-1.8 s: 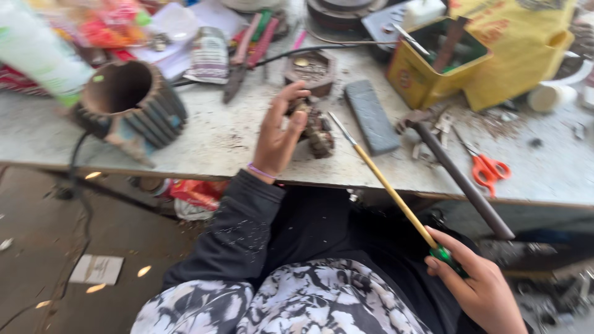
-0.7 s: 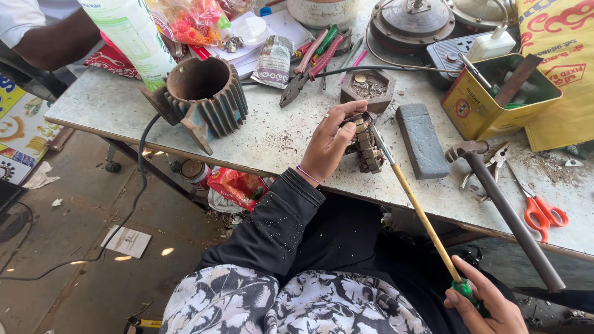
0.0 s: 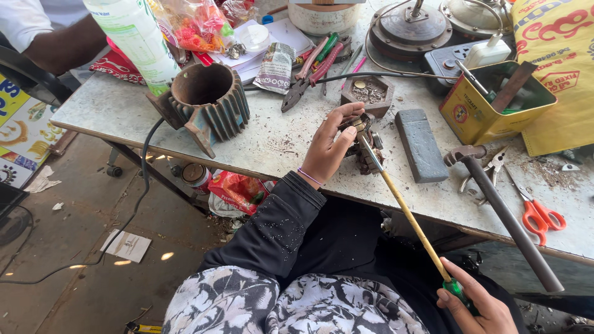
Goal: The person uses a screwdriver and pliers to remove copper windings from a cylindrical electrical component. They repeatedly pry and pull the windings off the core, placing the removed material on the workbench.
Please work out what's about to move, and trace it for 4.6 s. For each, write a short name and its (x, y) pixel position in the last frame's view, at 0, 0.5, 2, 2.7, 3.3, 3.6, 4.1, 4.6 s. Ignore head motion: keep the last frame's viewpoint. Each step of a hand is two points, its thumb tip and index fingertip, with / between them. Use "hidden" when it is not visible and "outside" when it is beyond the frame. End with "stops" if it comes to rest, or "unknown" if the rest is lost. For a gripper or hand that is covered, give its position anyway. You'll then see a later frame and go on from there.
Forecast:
long screwdriver with yellow shaft and green handle: (418, 228) (416, 226) (413, 238) (424, 235) (417, 223) (418, 219) (416, 210) (407, 217)
round motor stator with copper windings: (363, 144) (366, 142) (357, 157) (363, 158) (363, 156) (364, 156) (380, 154) (377, 153)
left hand: (352, 129)/(360, 105) (351, 127)/(365, 109) (342, 154)/(358, 125) (347, 149)/(363, 127) (378, 176)/(361, 120) (376, 176)/(352, 107) (400, 185)/(381, 124) (398, 176)/(377, 123)
right hand: (439, 292)/(446, 263) (436, 289)/(442, 262) (433, 301)/(440, 271) (445, 300)/(453, 269) (432, 274)/(441, 247) (429, 264)/(440, 238) (434, 276)/(444, 241) (425, 276)/(417, 250)

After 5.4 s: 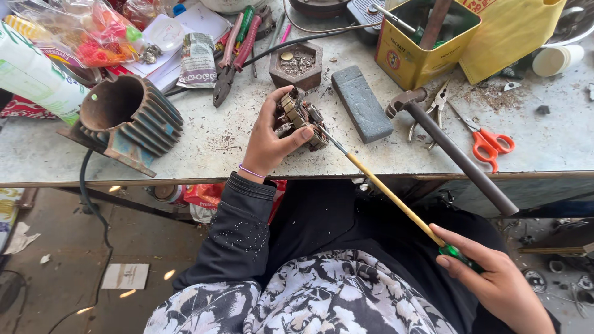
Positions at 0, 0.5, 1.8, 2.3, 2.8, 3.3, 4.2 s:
long screwdriver with yellow shaft and green handle: (397, 200) (405, 213) (410, 214) (374, 199) (348, 198) (377, 202) (405, 214)
round motor stator with copper windings: (298, 118) (297, 124) (293, 122) (289, 120) (288, 118) (286, 117) (295, 128)
left hand: (312, 130)/(291, 88) (302, 137)/(292, 95) (304, 142)/(289, 95) (299, 133)/(281, 93) (300, 142)/(281, 89) (301, 126)/(274, 90) (265, 121)/(272, 104)
right hand: (439, 261)/(437, 228) (451, 276)/(445, 240) (473, 292)/(457, 242) (408, 264)/(412, 218) (364, 258)/(367, 228) (410, 261)/(415, 225) (438, 271)/(444, 235)

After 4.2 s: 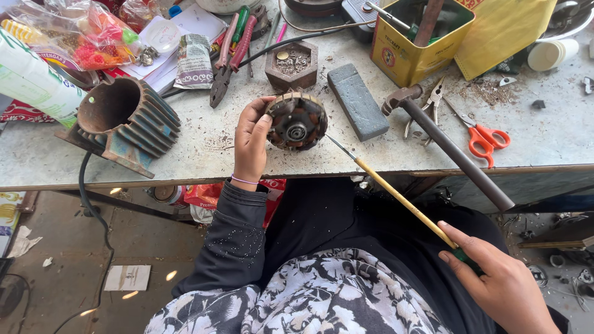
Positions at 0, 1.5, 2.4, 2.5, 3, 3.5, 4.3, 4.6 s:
long screwdriver with yellow shaft and green handle: (407, 204) (410, 191) (416, 203) (416, 203) (426, 213) (420, 218) (419, 223) (425, 214)
round motor stator with copper windings: (296, 122) (296, 125) (308, 128) (307, 127) (305, 129) (304, 133) stops
left hand: (266, 115)/(273, 98) (306, 131)/(281, 103) (296, 74)/(302, 106) (298, 75)/(300, 108) (296, 75)/(287, 110) (292, 80)/(287, 115) (295, 83)/(287, 119) (303, 88)/(304, 113)
right hand: (440, 258)/(446, 224) (445, 249)/(450, 212) (460, 260)/(459, 220) (458, 260)/(462, 223) (474, 282)/(476, 239) (461, 289)/(462, 245) (473, 303)/(466, 258) (482, 282)/(477, 236)

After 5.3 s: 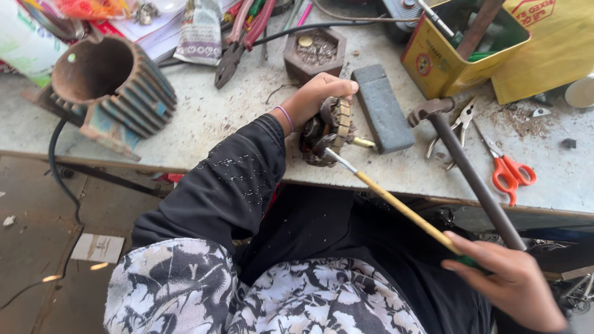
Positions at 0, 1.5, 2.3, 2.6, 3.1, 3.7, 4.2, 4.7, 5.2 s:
long screwdriver with yellow shaft and green handle: (408, 212) (360, 186) (363, 187) (396, 233) (542, 198) (545, 159) (517, 115) stops
round motor stator with copper windings: (329, 130) (319, 115) (328, 124) (316, 110) (316, 112) (316, 108) (316, 112) (329, 105) (328, 107)
left hand: (353, 87)/(346, 105) (338, 65)/(341, 80) (349, 73)/(345, 95) (324, 53)/(323, 75) (325, 53)/(324, 77) (327, 50)/(326, 75) (324, 64)/(333, 69) (344, 48)/(330, 78) (342, 50)/(332, 80)
right hand: (455, 273)/(451, 237) (385, 246)/(396, 222) (385, 226)/(393, 215) (414, 275)/(427, 262) (549, 245)/(570, 228) (574, 191)/(588, 174) (500, 142)/(501, 133) (531, 151)/(537, 155) (524, 177)/(527, 181)

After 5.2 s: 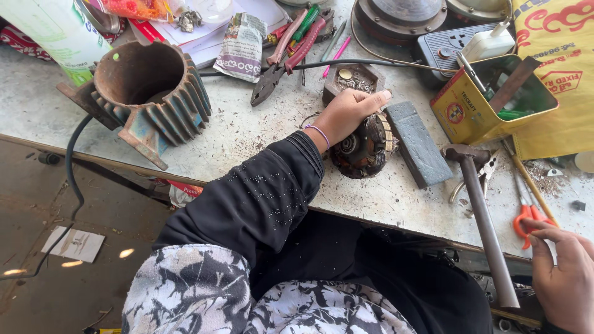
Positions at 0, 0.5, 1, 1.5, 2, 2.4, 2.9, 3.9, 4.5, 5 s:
round motor stator with copper windings: (362, 146) (362, 148) (365, 147) (362, 148) (355, 150) (355, 151) (355, 153) (363, 152) (362, 155) (366, 160)
silver long-nose pliers: (483, 176) (483, 176) (483, 176) (483, 176) (483, 176) (483, 176) (483, 176) (483, 176) (460, 300) (447, 271)
left hand: (387, 96)/(370, 121) (386, 98)/(374, 124) (386, 96)/(375, 120) (384, 110)/(382, 111) (374, 98)/(367, 125) (375, 99)/(368, 123) (378, 102)/(366, 126) (392, 106)/(370, 128) (391, 105)/(361, 126) (397, 111)/(375, 132)
right hand: (536, 240)/(539, 244) (557, 260)/(554, 261) (531, 210)/(527, 208) (548, 204)/(548, 204) (549, 202)/(550, 196) (543, 200)/(534, 195) (530, 200)/(536, 194) (550, 194)/(557, 172) (478, 304)/(463, 284) (470, 282)/(464, 264)

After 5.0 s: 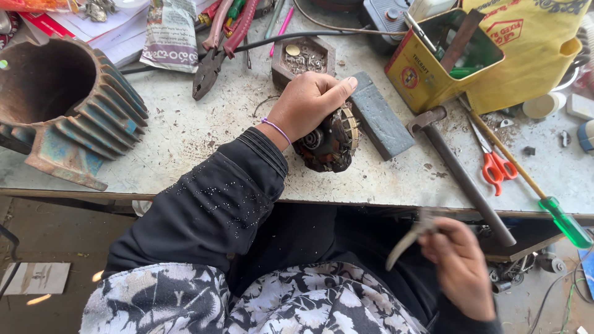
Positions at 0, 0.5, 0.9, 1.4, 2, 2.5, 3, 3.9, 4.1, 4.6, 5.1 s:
round motor stator with copper windings: (329, 139) (328, 146) (326, 144) (321, 134) (316, 136) (317, 136) (318, 132) (323, 137) (323, 135) (329, 147) (330, 152)
silver long-nose pliers: (420, 232) (354, 216) (355, 214) (344, 198) (339, 200) (339, 197) (339, 180) (359, 180) (361, 174) (360, 196) (354, 205)
left hand: (352, 84)/(334, 109) (360, 93)/(330, 118) (359, 92)/(332, 117) (344, 80)/(337, 104) (341, 84)/(328, 108) (341, 83)/(332, 108) (333, 75)/(328, 103) (338, 78)/(323, 103) (340, 77)/(330, 98) (353, 97)/(344, 110) (358, 108)/(344, 123)
right hand: (440, 237)/(433, 222) (374, 222)/(364, 212) (375, 216)/(366, 210) (365, 205)/(354, 194) (361, 212)/(351, 199) (362, 208)/(353, 197) (360, 188)/(348, 179) (366, 200)/(370, 170) (368, 185)/(374, 158) (352, 201)/(370, 200) (344, 220)/(346, 222)

